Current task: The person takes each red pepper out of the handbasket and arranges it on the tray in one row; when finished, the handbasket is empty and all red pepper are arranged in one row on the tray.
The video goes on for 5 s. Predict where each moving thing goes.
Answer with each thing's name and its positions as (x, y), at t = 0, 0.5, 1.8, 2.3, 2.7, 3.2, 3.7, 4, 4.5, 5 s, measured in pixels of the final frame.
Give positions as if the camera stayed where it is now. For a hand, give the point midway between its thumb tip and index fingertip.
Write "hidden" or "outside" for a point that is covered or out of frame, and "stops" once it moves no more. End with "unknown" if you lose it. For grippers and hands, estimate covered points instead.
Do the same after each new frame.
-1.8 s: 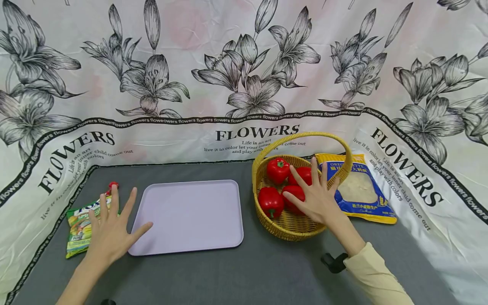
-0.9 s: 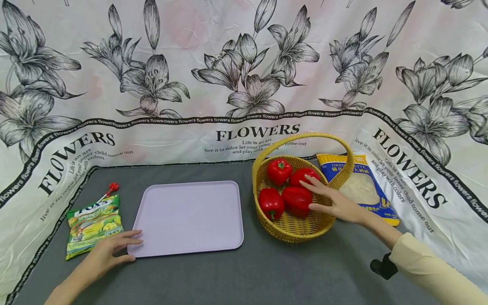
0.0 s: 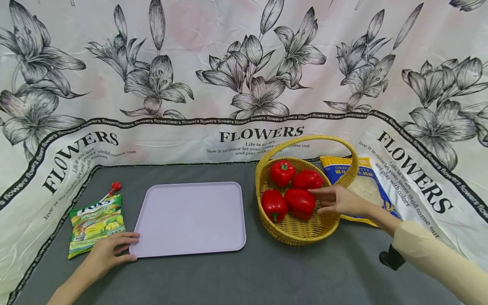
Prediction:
right hand: (316, 200) (316, 204) (309, 195) (308, 196) (310, 202) (307, 202) (307, 198) (305, 198) (305, 192) (305, 188)

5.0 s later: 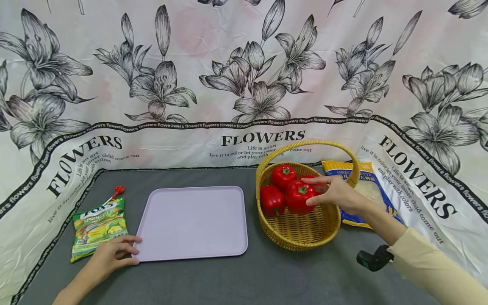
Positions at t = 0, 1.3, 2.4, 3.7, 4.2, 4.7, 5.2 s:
red bell pepper: (300, 197) (215, 195) (183, 190) (158, 188) stops
right hand: (308, 190) (223, 185) (189, 184) (166, 182) (165, 181) (178, 182) (212, 200)

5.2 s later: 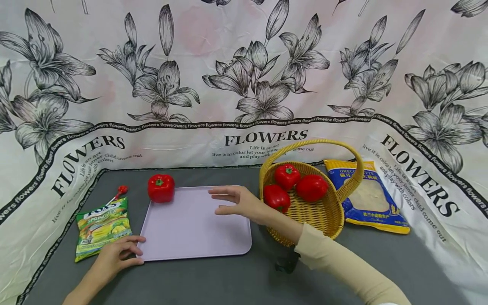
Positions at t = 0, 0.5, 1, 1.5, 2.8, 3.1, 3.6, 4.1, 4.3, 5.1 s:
red bell pepper: (276, 199) (276, 199) (276, 199) (275, 200) (276, 203) (276, 199) (276, 196) (275, 195) (276, 195) (289, 195)
right hand: (217, 200) (269, 212) (301, 209) (293, 202) (284, 195) (283, 189) (283, 192) (280, 191) (281, 190) (295, 187)

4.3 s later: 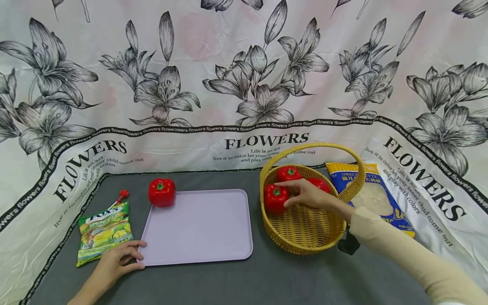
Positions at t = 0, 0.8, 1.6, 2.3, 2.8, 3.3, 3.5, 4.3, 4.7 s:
red bell pepper: (276, 199) (288, 199) (253, 203) (209, 196) (201, 192) (196, 190) (192, 190) (183, 191) (179, 193)
right hand: (282, 193) (296, 190) (261, 193) (216, 187) (207, 185) (202, 184) (200, 183) (192, 185) (187, 187)

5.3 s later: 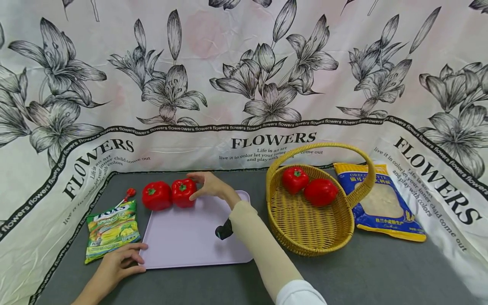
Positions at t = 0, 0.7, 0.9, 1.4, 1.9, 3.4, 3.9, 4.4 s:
right hand: (193, 186) (191, 179) (176, 182) (158, 185) (147, 194) (162, 192) stops

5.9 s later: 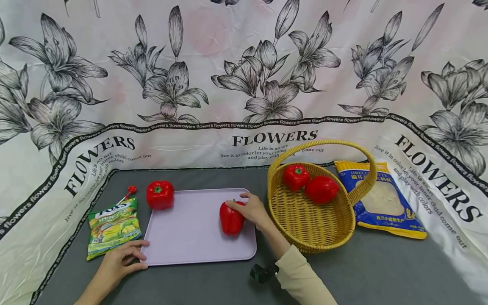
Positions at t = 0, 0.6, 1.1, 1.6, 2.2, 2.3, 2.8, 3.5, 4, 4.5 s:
red bell pepper: (232, 218) (226, 215) (218, 202) (195, 192) (187, 191) stops
right hand: (238, 199) (226, 207) (218, 196) (195, 187) (187, 185) (186, 185) (187, 186) (218, 198) (280, 202) (309, 174)

